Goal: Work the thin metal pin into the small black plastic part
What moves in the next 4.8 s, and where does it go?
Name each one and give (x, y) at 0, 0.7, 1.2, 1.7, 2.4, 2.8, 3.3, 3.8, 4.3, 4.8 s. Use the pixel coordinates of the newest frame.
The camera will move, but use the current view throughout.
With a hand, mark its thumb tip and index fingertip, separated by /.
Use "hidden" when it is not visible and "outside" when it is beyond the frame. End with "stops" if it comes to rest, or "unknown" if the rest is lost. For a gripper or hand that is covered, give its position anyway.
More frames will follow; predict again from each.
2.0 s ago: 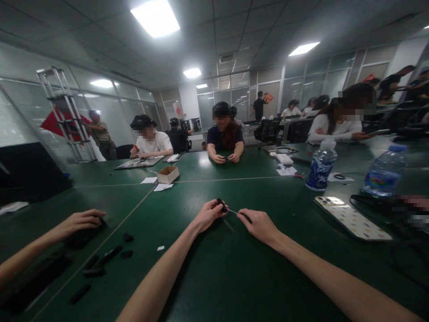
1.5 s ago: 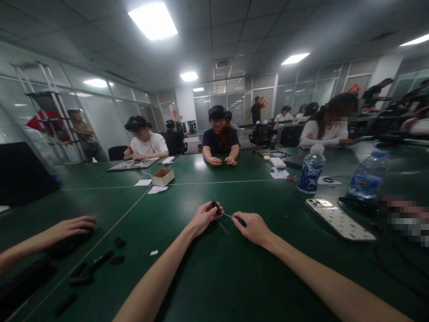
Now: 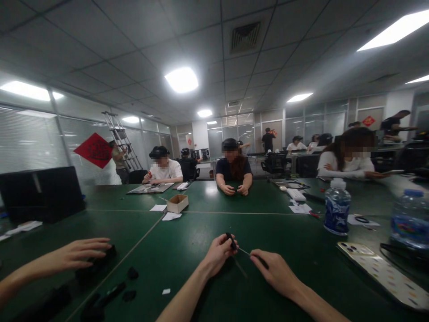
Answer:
small black plastic part: (231, 241) (215, 234) (234, 241) stops
left hand: (232, 238)/(235, 236) (218, 226)/(212, 223) (238, 238)/(236, 238) (239, 241)/(236, 238) (237, 240)/(235, 237) (236, 240)/(236, 238) (238, 240)/(238, 238) (237, 240)/(236, 237) (237, 240)/(236, 234) (239, 241)/(239, 237)

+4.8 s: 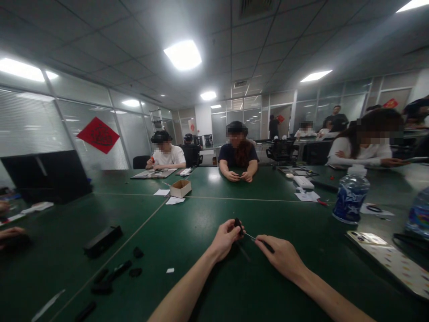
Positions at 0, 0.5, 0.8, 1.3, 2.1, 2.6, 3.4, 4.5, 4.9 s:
small black plastic part: (239, 225) (238, 225) (245, 233) (237, 226) stops
thin metal pin tool with black handle: (260, 241) (259, 241) (269, 229) (258, 241) stops
left hand: (242, 226)/(242, 222) (241, 224)/(241, 224) (247, 231)/(248, 231) (238, 224)/(240, 223) stops
right hand: (258, 242)/(254, 241) (258, 240)/(253, 241) (266, 229)/(261, 233) (258, 241)/(254, 242) stops

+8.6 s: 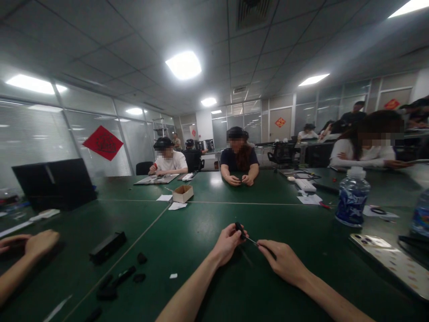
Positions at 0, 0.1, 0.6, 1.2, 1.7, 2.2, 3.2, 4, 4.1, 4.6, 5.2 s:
thin metal pin tool with black handle: (262, 247) (261, 246) (261, 242) (259, 244) (261, 244) (261, 245) (267, 236) (261, 243) (268, 234) (261, 245) (265, 236)
right hand: (260, 248)/(254, 246) (261, 247)/(254, 245) (260, 244)/(255, 243) (260, 245)/(254, 243) (261, 247)/(255, 241) (260, 248)/(254, 243) (264, 240)/(257, 234) (262, 243)/(256, 237) (266, 237)/(259, 232) (261, 245)/(255, 243) (264, 238)/(257, 233)

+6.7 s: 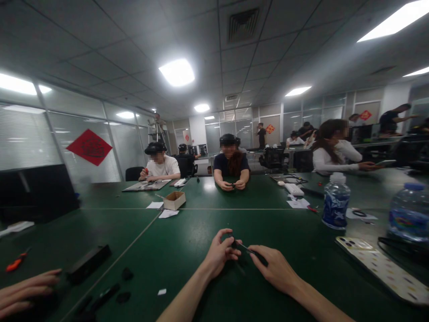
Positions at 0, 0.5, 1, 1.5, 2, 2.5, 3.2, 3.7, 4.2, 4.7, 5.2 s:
thin metal pin tool with black handle: (253, 252) (253, 253) (253, 252) (254, 252) (255, 252) (254, 253) (253, 253) (253, 256) (255, 252) (254, 252) (261, 240)
left hand: (232, 237)/(231, 231) (234, 236)/(237, 236) (231, 234)/(231, 231) (234, 237)/(235, 234) (235, 238)/(237, 237) (233, 239)/(233, 231) (235, 239)/(236, 234) (235, 239)/(235, 234) (234, 238)/(233, 230) (235, 238)/(234, 232) (239, 242)/(240, 238)
right hand: (252, 254)/(245, 251) (252, 256)/(246, 252) (253, 253)/(248, 250) (253, 254)/(248, 251) (254, 252)/(249, 247) (253, 254)/(247, 253) (253, 254)/(248, 254) (253, 253)/(248, 253) (253, 253)/(248, 253) (253, 254)/(248, 254) (258, 243)/(253, 239)

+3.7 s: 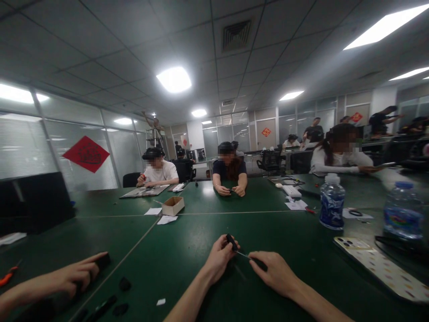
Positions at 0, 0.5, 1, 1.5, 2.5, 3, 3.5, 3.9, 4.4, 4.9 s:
thin metal pin tool with black handle: (253, 259) (255, 255) (254, 256) (261, 243) (254, 256) stops
right hand: (253, 257)/(248, 256) (253, 257)/(249, 257) (253, 257)/(249, 258) (258, 246)/(252, 243) (253, 258)/(248, 258) (252, 261)/(246, 260) (252, 259)/(247, 260) (253, 258)/(248, 259) (254, 253)/(249, 253) (253, 258)/(248, 260)

